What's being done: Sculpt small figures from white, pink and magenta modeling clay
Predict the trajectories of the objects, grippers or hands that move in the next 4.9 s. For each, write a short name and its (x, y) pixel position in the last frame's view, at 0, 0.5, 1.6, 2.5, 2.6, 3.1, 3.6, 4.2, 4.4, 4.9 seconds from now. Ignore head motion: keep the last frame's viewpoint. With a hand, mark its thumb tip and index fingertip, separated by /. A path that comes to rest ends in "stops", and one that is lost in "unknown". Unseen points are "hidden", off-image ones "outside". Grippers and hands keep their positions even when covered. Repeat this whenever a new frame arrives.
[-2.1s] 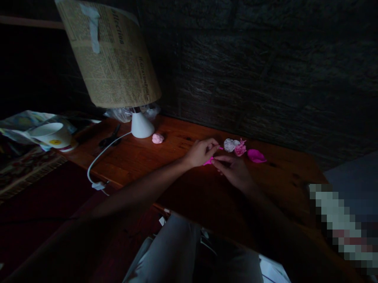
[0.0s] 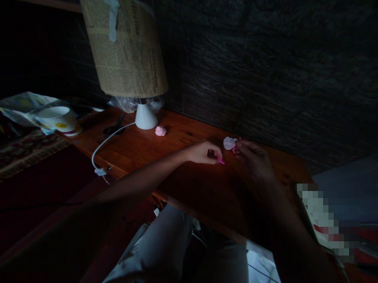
small magenta clay piece: (235, 148) hidden (223, 149) hidden hidden hidden hidden hidden hidden hidden
left hand: (218, 162)/(221, 161) (223, 158)/(221, 155) (225, 149)/(225, 148) (226, 150)/(222, 151) (226, 150)/(220, 152) (226, 153)/(226, 151) (227, 155)/(228, 155) (227, 156)/(229, 154) (227, 157)/(229, 155) (226, 153)/(228, 148)
right hand: (233, 145)/(233, 145) (223, 151)/(221, 150) (226, 147)/(223, 149) (224, 148)/(223, 150) (225, 147)/(223, 150) (225, 149)/(225, 149) stops

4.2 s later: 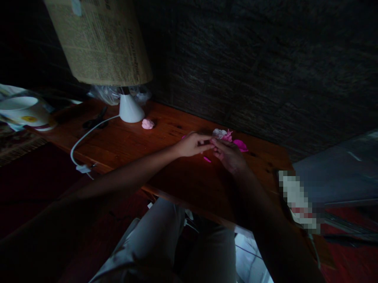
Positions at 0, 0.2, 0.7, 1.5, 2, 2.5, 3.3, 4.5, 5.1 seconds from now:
left hand: (214, 147)/(217, 145) (214, 148)/(217, 147) (213, 144)/(216, 139) (213, 145)/(215, 140) (211, 139)/(214, 138) (214, 143)/(216, 140) (212, 138)/(214, 134) (210, 138)/(213, 137) (215, 150)/(217, 140)

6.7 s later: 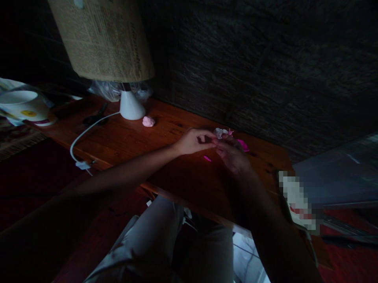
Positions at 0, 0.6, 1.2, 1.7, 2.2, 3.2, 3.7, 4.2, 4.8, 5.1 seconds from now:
left hand: (215, 145)/(217, 140) (217, 145)/(216, 139) (215, 143)/(217, 138) (215, 144)/(217, 137) (215, 144)/(217, 137) (214, 143)/(215, 137) (214, 140)/(216, 136) (216, 141)/(217, 135) (215, 141)/(215, 132) (216, 141)/(215, 131)
right hand: (215, 141)/(221, 137) (215, 140)/(220, 138) (216, 139)/(222, 137) (218, 138)/(226, 141) (217, 138)/(219, 135) (217, 138)/(222, 136) (216, 137)/(217, 135) (216, 137)/(218, 135) (214, 138)/(213, 137) (213, 138)/(214, 137)

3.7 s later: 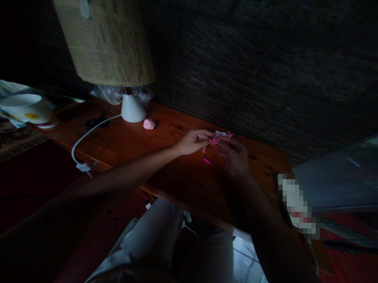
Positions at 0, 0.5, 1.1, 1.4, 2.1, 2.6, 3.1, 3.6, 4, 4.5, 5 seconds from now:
thin magenta clay roll: (207, 161) (207, 161) (207, 161) (207, 161) (207, 161) (207, 161) (207, 161) (208, 162) (211, 142) stops
left hand: (214, 143)/(216, 139) (216, 144)/(217, 138) (215, 144)/(215, 134) (215, 144)/(215, 134) (215, 144)/(215, 135) (213, 148)/(216, 142) (212, 150)/(212, 149) (208, 164)/(209, 167) (214, 146)/(213, 143) (213, 144)/(212, 141) (212, 143)/(212, 140)

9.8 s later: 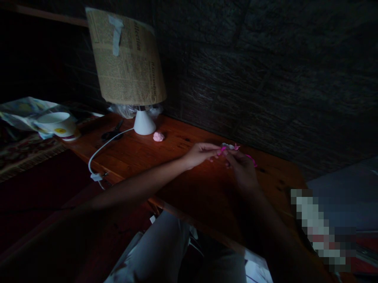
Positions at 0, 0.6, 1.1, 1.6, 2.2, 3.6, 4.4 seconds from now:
thin magenta clay roll: (220, 153) (219, 152) (219, 154) (221, 155) (222, 149) (228, 155) (228, 155)

